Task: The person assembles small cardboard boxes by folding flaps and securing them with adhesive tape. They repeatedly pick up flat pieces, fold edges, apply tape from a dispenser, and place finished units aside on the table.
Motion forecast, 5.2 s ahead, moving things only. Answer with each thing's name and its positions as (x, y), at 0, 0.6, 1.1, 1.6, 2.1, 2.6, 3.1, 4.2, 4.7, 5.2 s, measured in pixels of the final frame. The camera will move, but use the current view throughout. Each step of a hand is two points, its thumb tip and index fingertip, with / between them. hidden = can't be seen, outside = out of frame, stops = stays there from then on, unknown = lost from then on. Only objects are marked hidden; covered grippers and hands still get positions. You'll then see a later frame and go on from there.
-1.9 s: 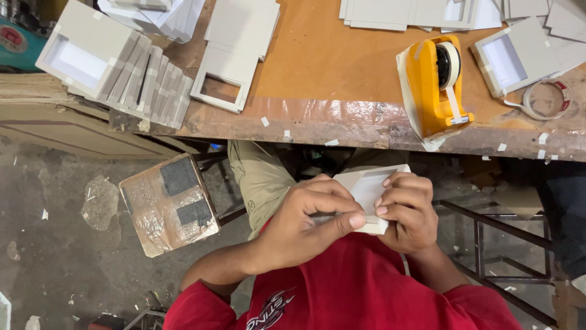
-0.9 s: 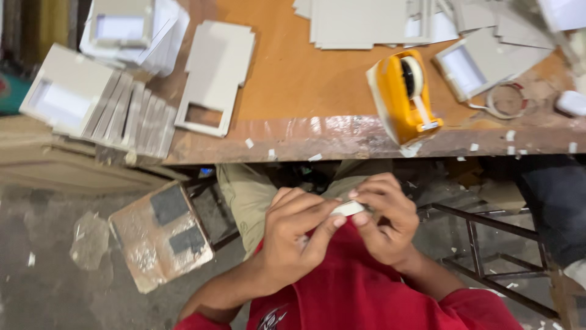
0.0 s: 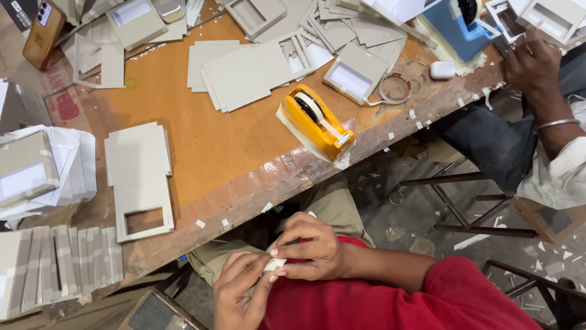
folded grey cardboard box with window: (276, 260) (259, 238) (239, 236) (244, 247) (243, 247) (242, 240) (244, 237) (241, 238) (228, 236) (50, 286)
left hand: (276, 271)/(270, 255) (257, 259)/(248, 247) (248, 263)/(238, 251) (254, 273)/(246, 262) (253, 271)/(244, 261) (251, 265)/(243, 256) (253, 260)/(246, 251) (252, 259)/(244, 250) (237, 261)/(230, 251) (92, 328)/(71, 320)
right hand: (279, 273)/(275, 253) (273, 264)/(265, 234) (287, 223)/(278, 198) (287, 222)/(271, 199) (287, 221)/(270, 200) (289, 221)/(271, 201) (290, 222)/(272, 202) (291, 221)/(272, 203) (291, 218)/(274, 201) (287, 215)/(271, 198)

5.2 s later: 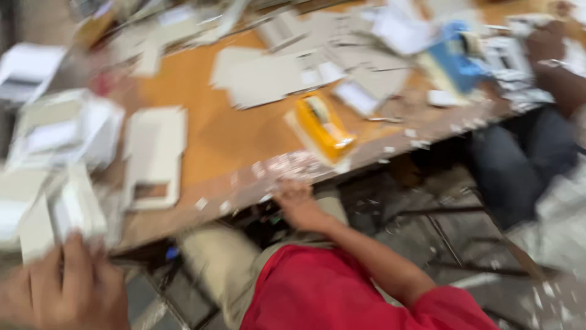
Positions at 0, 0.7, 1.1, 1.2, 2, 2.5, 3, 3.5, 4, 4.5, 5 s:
folded grey cardboard box with window: (62, 215) outside outside stops
flat die-cut cardboard blank with window: (154, 158) (154, 158) (155, 157) (159, 155) (160, 158) (202, 183) (214, 188) (222, 192) stops
left hand: (91, 261)/(75, 248) (27, 201)/outside (171, 186)/(153, 173) (184, 171)/(151, 149) (183, 154)/(121, 132) (227, 186)/(188, 153) (233, 187)/(191, 156) (241, 199)/(210, 166) (241, 198)/(213, 169) stops

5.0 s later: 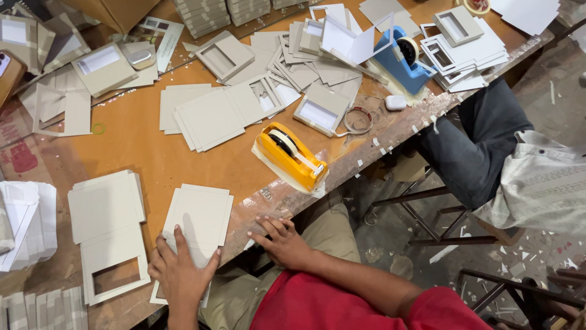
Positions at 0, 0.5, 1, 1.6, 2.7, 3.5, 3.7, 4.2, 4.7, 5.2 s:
flat die-cut cardboard blank with window: (192, 244) (192, 245) (188, 254) (186, 249) (210, 241) (210, 246) (209, 246) (212, 243) stops
short strip of adhesive tape: hidden hidden hidden hidden hidden hidden hidden (305, 164) (306, 166) (294, 186)
left hand: (218, 253)/(177, 229) (216, 254)/(175, 228) (215, 260)/(169, 234) (215, 267)/(165, 231) (177, 242)/(181, 235) (213, 206)/(213, 210) stops
right hand: (269, 247)/(250, 234) (267, 248)/(249, 233) (266, 255)/(249, 239) (260, 261)/(245, 238) (237, 203)/(241, 195) (241, 198)/(248, 200) (241, 201)/(248, 202) (310, 169)/(314, 165) (317, 171)/(317, 167) (350, 183)/(357, 179)

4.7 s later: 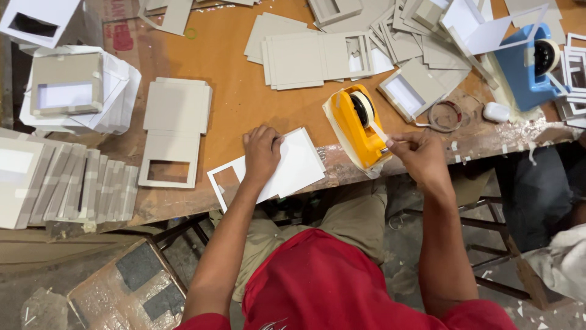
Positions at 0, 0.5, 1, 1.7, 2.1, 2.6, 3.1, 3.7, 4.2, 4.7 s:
short strip of adhesive tape: (382, 136) (362, 150) (342, 164) (317, 160) (313, 163) stops
left hand: (281, 138)/(278, 140) (280, 139)/(277, 140) (283, 143)/(287, 138) (299, 165)/(296, 170) (297, 166)/(295, 174) stops
right hand: (391, 145)/(392, 141) (416, 171)/(425, 169) (347, 172)/(351, 163) (331, 160)/(328, 145) (326, 161)/(324, 147) (323, 162)/(322, 147) (319, 163)/(327, 150) (323, 159)/(331, 146) stops

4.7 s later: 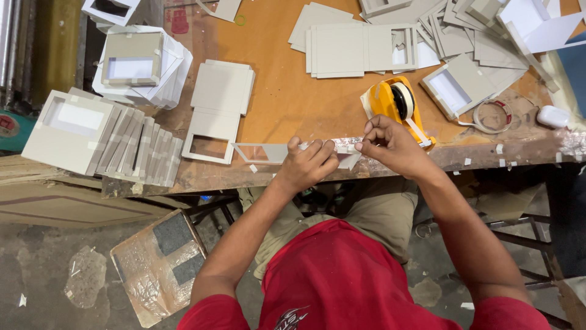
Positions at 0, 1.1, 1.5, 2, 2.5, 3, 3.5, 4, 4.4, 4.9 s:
right hand: (358, 145)/(364, 134) (354, 148)/(362, 136) (354, 147)/(366, 139) (356, 146)/(368, 140) (356, 149)/(367, 142) (352, 150)/(353, 141) (349, 153)/(352, 148) (350, 151)/(353, 146) (347, 151)/(354, 147) (358, 141)/(372, 127)

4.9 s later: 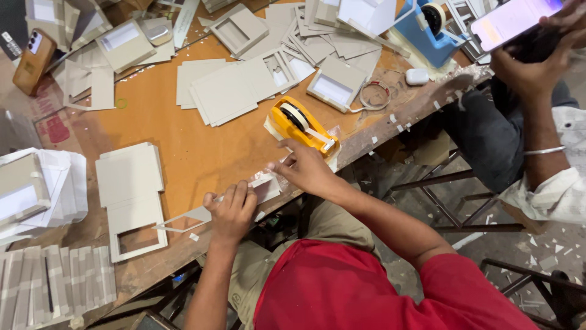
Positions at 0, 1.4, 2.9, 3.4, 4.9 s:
left hand: (249, 192)/(249, 195) (247, 196)/(248, 194) (243, 193)/(245, 189) (242, 192)/(244, 189) (237, 192)/(240, 182)
right hand: (274, 168)/(282, 149) (274, 190)/(271, 164) (268, 185)/(271, 176) (279, 196)/(293, 153) (271, 182)/(272, 152)

